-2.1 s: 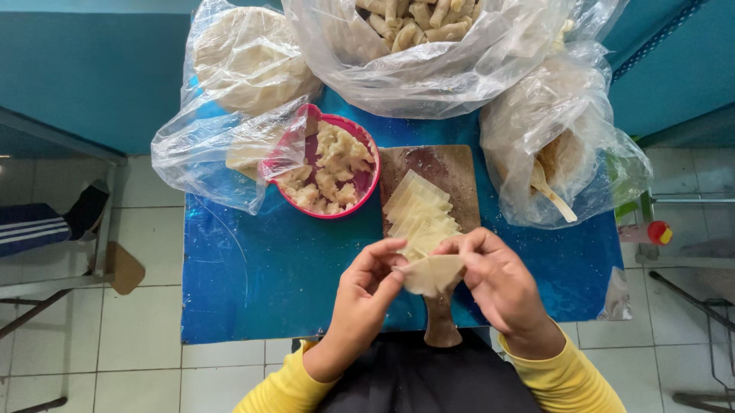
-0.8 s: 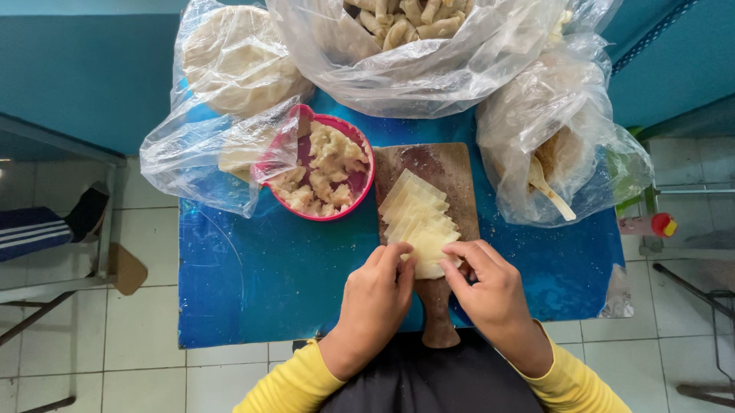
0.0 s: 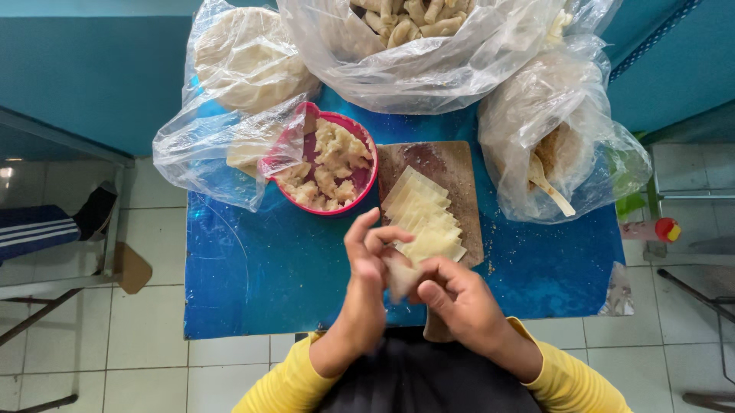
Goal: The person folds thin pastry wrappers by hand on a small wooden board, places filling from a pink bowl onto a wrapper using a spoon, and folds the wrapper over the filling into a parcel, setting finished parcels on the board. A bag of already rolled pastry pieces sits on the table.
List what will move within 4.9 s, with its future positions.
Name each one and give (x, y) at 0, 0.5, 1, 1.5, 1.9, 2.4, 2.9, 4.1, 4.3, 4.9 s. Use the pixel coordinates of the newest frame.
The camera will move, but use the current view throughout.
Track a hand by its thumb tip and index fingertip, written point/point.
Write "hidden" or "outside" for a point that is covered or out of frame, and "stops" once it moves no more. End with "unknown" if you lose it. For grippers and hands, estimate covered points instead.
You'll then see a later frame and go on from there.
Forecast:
clear plastic bag of pastry wrappers: (237, 108) (237, 108) (237, 108) (257, 106) (260, 99) (253, 90) (259, 98) (253, 119) stops
thin square pastry wrapper: (401, 275) (434, 272) (448, 248) (443, 255) stops
thin square pastry wrapper: hidden hidden hidden hidden hidden hidden (244, 174) (426, 350) (435, 337) (430, 317)
left hand: (360, 255)/(369, 210) (430, 281)/(429, 249) (440, 253)/(433, 214) (255, 163)/(251, 156) (238, 137)/(248, 123) (260, 155)/(258, 127) (244, 173)/(227, 151) (396, 304)/(421, 300) (406, 304)/(425, 297) (402, 310)/(399, 304)
right hand: (422, 288)/(411, 278) (452, 282)/(443, 275) (457, 247)/(462, 235) (463, 244)/(475, 226) (466, 244)/(474, 227) (462, 239)/(469, 217) (467, 252)/(475, 231) (435, 311)/(444, 304) (431, 323)/(436, 309) (434, 330)/(436, 308)

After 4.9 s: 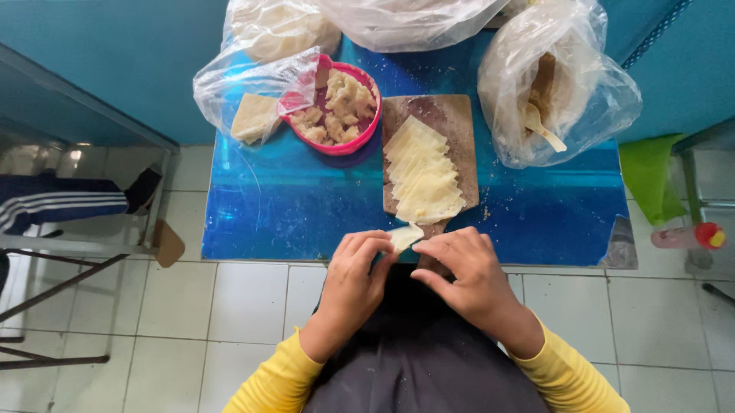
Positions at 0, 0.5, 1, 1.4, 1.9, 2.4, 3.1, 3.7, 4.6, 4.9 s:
thin square pastry wrapper: (403, 237) (417, 213) (427, 191) (416, 224) (421, 189) (416, 180) (416, 180) hidden hidden hidden
thin square pastry wrapper: hidden hidden (385, 205) (393, 243) (391, 233) (390, 224) (409, 221) (433, 228) (437, 219) (438, 221)
left hand: (390, 256)/(387, 250) (426, 257)/(409, 233) (367, 219)/(366, 214) (418, 256)/(417, 221) (404, 239)/(418, 224) (371, 204)/(396, 186) (401, 231)/(410, 202) (418, 242)/(420, 219) (411, 240)/(424, 222) (420, 232)/(421, 211)
right hand: (418, 275)/(420, 251) (441, 235)/(429, 231) (470, 208)/(460, 209) (456, 251)/(447, 245) (460, 233)/(446, 220) (437, 249)/(443, 217) (427, 233)/(426, 219) (455, 225)/(449, 224) stops

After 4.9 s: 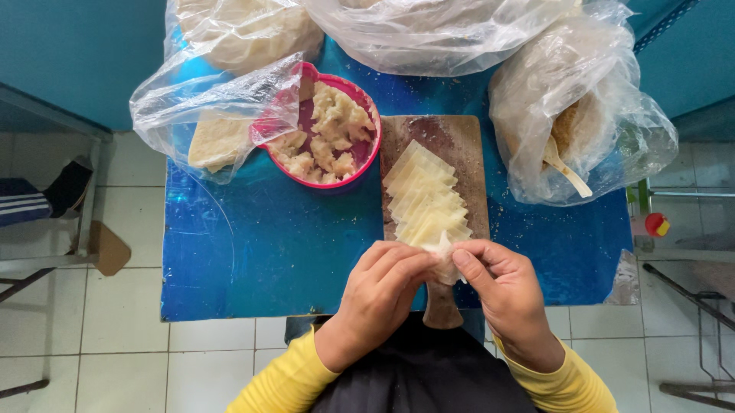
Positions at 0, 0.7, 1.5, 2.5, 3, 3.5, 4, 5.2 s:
thin square pastry wrapper: (442, 258) (433, 255) (429, 253) (440, 267) (420, 270) (436, 267) (435, 255) (439, 254)
left hand: (427, 276)/(431, 258) (413, 295)/(425, 272) (418, 288)/(436, 270) (414, 303)/(422, 296) (421, 282)/(424, 257) (430, 280)/(425, 267) (425, 263)/(412, 245) (244, 217)/(223, 201)
right hand: (461, 256)/(448, 251) (462, 254)/(451, 247) (458, 264)/(450, 253) (457, 264)/(460, 249) (440, 288)/(438, 263) (455, 273)/(457, 240) (448, 250)/(455, 222) (385, 171)/(374, 130)

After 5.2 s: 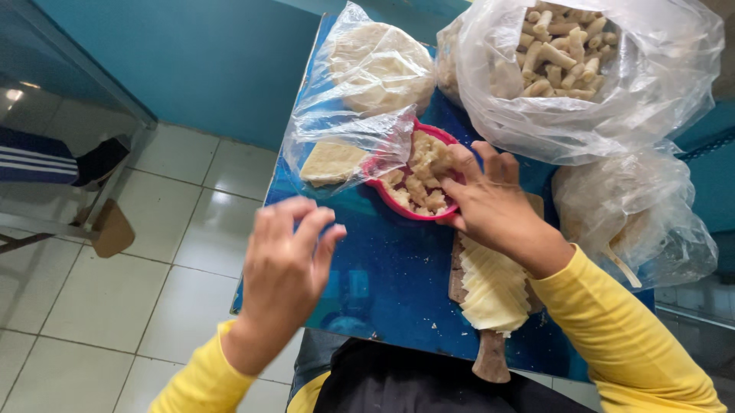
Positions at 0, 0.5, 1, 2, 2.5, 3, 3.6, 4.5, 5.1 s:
clear plastic bag of pastry wrappers: (358, 101) (367, 97) (374, 95) (365, 114) stops
left hand: (337, 235)/(326, 216) (327, 154)/(326, 118) (336, 164)/(352, 130) (355, 266)/(377, 233) (478, 357)/(475, 288) (487, 343)/(468, 261) (475, 306)/(462, 254) (478, 311)/(465, 256) (479, 311)/(468, 255)
right hand: (443, 224)/(443, 187) (422, 238)/(413, 207) (401, 229)/(395, 196) (401, 221)/(403, 204) (495, 262)/(482, 238) (520, 318)/(481, 293) (536, 298)/(489, 286) (523, 250)/(493, 223) (523, 243)/(482, 228)

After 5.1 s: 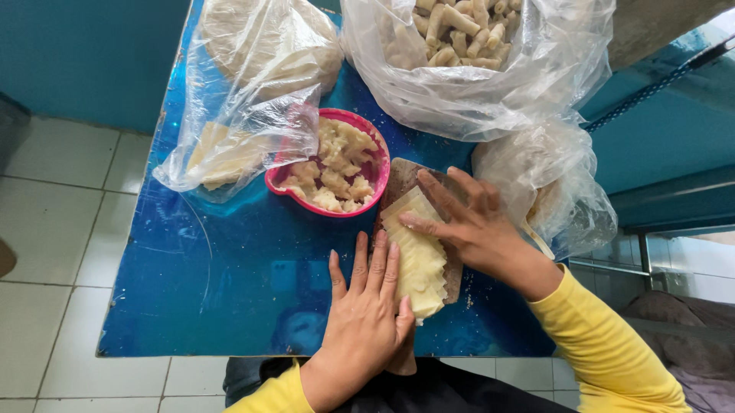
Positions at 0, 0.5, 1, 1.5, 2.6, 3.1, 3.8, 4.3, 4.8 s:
right hand: (448, 223)/(406, 211) (348, 226)/(332, 198) (353, 219)/(353, 201) (350, 220)/(350, 205) (456, 222)/(433, 205) (450, 212)/(423, 192) (451, 224)/(413, 198) (450, 247)/(424, 220) (453, 225)/(420, 203)

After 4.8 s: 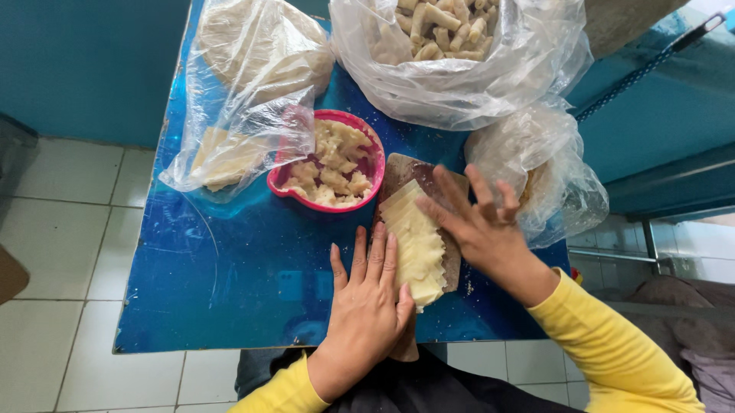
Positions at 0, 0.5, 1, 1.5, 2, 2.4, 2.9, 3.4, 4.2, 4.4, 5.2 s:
left hand: (408, 288)/(388, 235) (402, 293)/(385, 238) (403, 291)/(384, 236) (404, 292)/(385, 237) (404, 292)/(382, 237) (402, 294)/(382, 237) (403, 293)/(382, 236) (403, 293)/(382, 236) (402, 292)/(381, 237) (403, 289)/(381, 235) (395, 301)/(380, 249)
right hand: (450, 216)/(417, 196) (439, 272)/(404, 269) (464, 222)/(421, 214) (448, 263)/(413, 258) (442, 230)/(408, 218) (457, 217)/(421, 204) (453, 236)/(418, 222) (439, 216)/(410, 202) (450, 231)/(404, 224) (462, 225)/(422, 204) (454, 293)/(409, 278)

